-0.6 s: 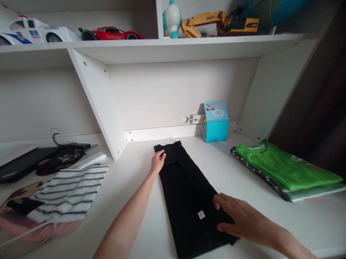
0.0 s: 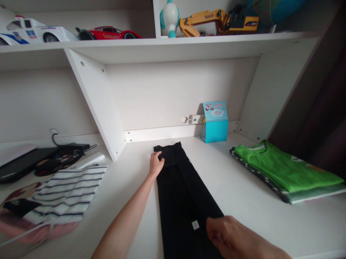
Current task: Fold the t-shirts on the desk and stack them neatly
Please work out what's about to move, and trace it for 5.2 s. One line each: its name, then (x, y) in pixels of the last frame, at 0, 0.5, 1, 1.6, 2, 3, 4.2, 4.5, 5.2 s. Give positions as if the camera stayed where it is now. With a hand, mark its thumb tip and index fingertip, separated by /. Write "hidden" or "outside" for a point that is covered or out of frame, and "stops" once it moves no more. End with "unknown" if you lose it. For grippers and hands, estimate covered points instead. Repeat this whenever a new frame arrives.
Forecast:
black t-shirt with white lettering: (181, 196) (182, 190) (182, 187) (184, 196) (184, 198) (181, 195) (186, 203) (192, 211) (185, 182)
left hand: (162, 158)/(162, 152) (162, 157)/(162, 152) (163, 157)/(159, 149) (166, 157)/(165, 151) (166, 158)/(165, 151) (170, 160)/(169, 154) outside/(189, 243) unknown
right hand: (221, 247)/(216, 252) (184, 146)/(185, 146) (180, 143)/(182, 142) (211, 218)/(200, 194) outside/(204, 221) (175, 155)/(177, 149) outside/(220, 247) (243, 243)/(225, 232) (197, 158)/(198, 155)

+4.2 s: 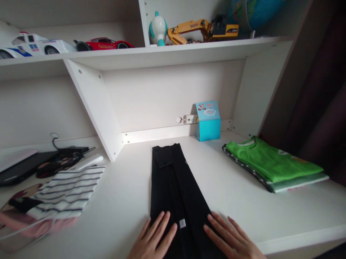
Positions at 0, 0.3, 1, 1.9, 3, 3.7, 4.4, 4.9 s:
black t-shirt with white lettering: (176, 196) (178, 200) (178, 178) (176, 169) (189, 186) (277, 142) (263, 155) (263, 155)
right hand: outside/(205, 232) (219, 223)/(207, 216) (190, 155)/(191, 153) (182, 188)/(171, 179) (196, 172)/(196, 169) (277, 129)/(275, 121) unknown

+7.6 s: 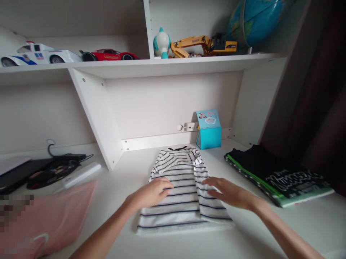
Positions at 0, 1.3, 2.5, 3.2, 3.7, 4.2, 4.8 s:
left hand: (170, 192)/(176, 191) (155, 167)/(151, 160) (160, 168)/(156, 162) stops
right hand: (209, 192)/(202, 186) (186, 194)/(185, 176) (193, 159)/(195, 153) (193, 159)/(195, 154) (192, 167)/(193, 160) (198, 174)/(198, 165) (198, 175)/(198, 166)

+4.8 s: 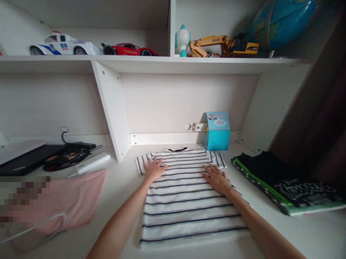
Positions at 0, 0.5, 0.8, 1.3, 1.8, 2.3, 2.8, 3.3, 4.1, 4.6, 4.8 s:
white t-shirt with black stripes: (185, 192) (186, 192) (185, 195) (187, 202) (188, 201) (190, 200) (200, 197) (206, 199) (201, 198) stops
right hand: (204, 175)/(204, 166) (204, 175)/(204, 166) (206, 180)/(206, 170) (161, 222)/(163, 197) (164, 218)/(171, 193) outside/(122, 257) (182, 221)/(185, 228) (201, 249)/(192, 243) (166, 157)/(167, 154) (163, 153)/(164, 153) (163, 154)/(163, 150)

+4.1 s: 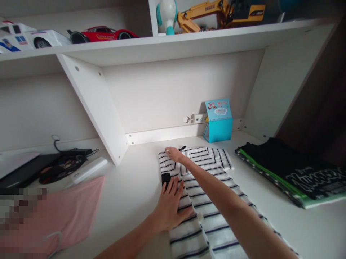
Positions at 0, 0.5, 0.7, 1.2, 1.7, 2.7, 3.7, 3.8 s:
white t-shirt with black stripes: (205, 198) (208, 195) (206, 197) (205, 197) (207, 202) (197, 211) (191, 196) (190, 196)
left hand: (194, 210)/(185, 183) (194, 211)/(184, 183) (193, 211)/(185, 183) (176, 167)/(174, 159) (178, 166)/(174, 157) (168, 159)/(166, 151) (170, 163)/(171, 159) (170, 162)/(171, 159)
right hand: (165, 156)/(165, 152) (162, 151)/(163, 151) (161, 153)/(162, 149) outside/(169, 225) (223, 165)/(225, 160) (181, 189)/(180, 180) (188, 149)/(189, 148) (187, 148)/(189, 147)

